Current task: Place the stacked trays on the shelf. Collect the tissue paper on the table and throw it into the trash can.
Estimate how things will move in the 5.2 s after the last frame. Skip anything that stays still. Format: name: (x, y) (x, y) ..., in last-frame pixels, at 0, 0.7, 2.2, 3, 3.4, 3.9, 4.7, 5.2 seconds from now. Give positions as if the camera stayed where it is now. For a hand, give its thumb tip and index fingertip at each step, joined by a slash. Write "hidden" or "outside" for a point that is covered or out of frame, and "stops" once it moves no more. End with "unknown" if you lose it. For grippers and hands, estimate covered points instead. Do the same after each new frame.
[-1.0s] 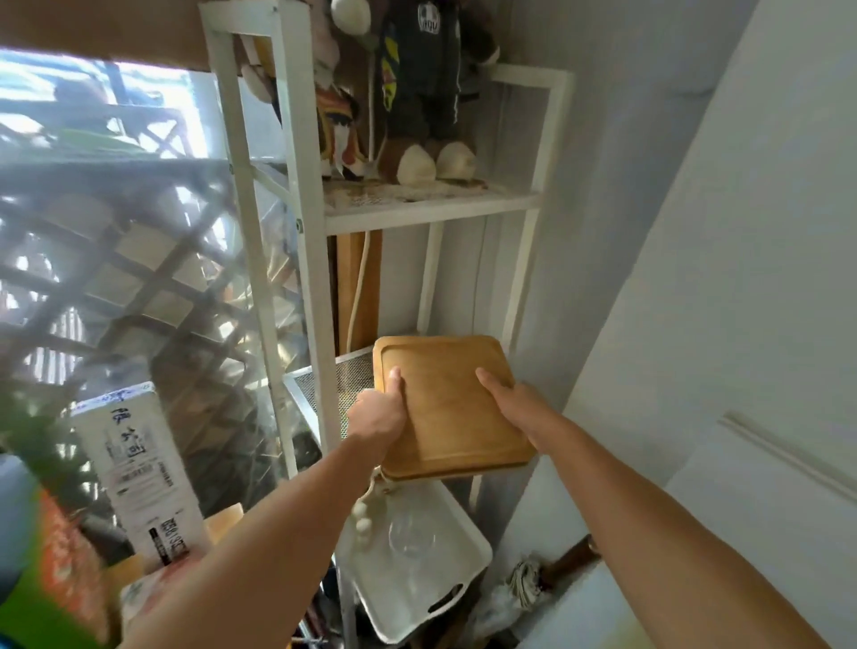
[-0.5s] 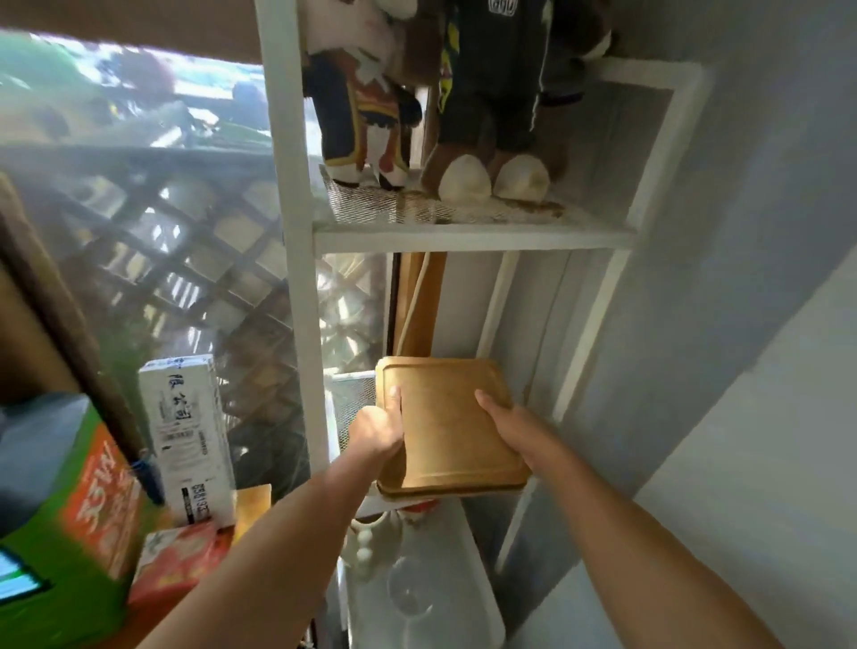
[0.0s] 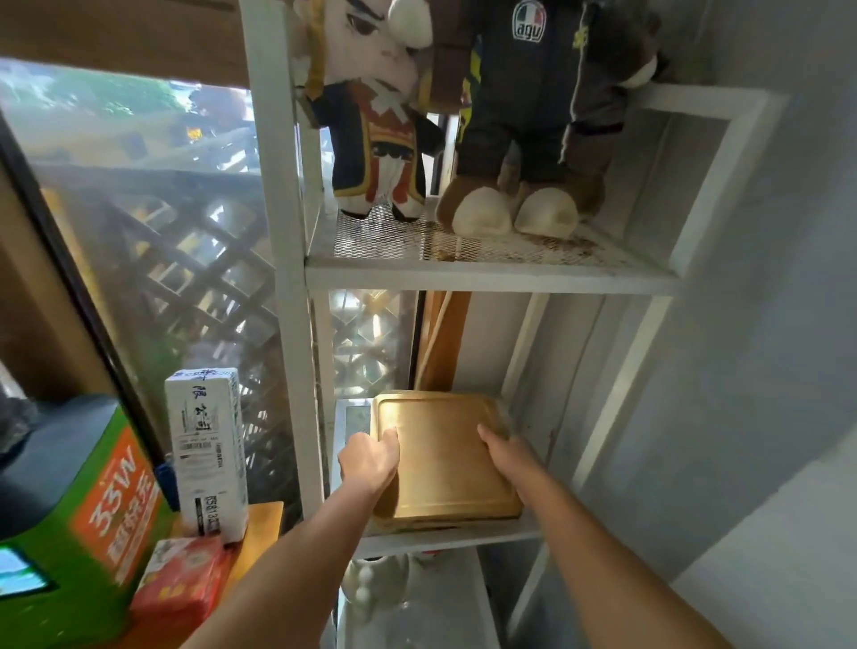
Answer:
stack of wooden trays: (443, 455) (433, 453) outside hidden hidden hidden hidden hidden
left hand: (386, 427)/(372, 451) (380, 426)/(377, 456) outside outside outside outside outside outside
right hand: (477, 419)/(492, 433) (480, 428)/(482, 449) outside outside outside outside outside outside

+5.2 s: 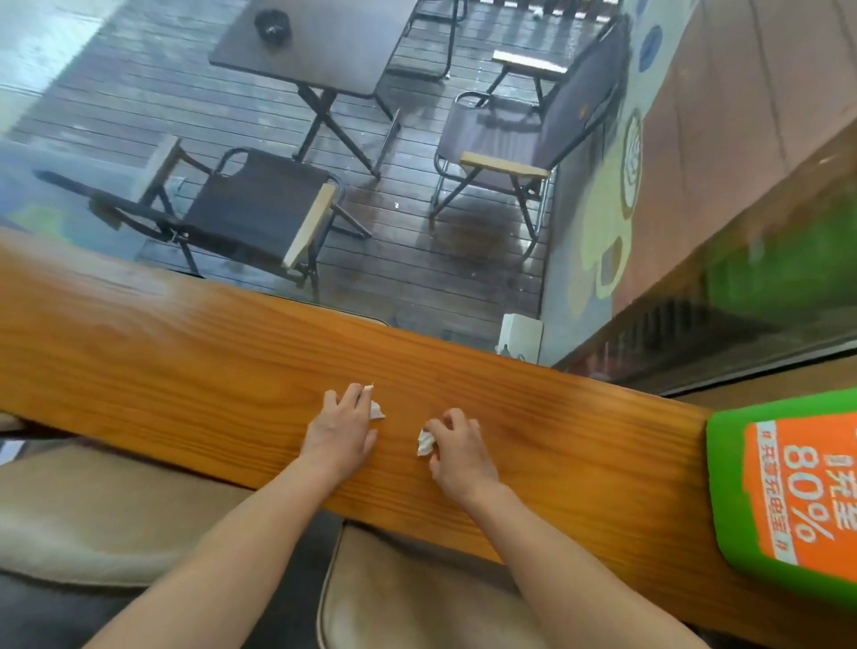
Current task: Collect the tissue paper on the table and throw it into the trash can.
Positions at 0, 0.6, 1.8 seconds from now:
crumpled white tissue: (372, 407) (428, 419) hidden
left hand: (379, 423)/(370, 382) (426, 445)/(430, 437) outside
right hand: (440, 448)/(425, 427) (494, 470)/(484, 474) outside

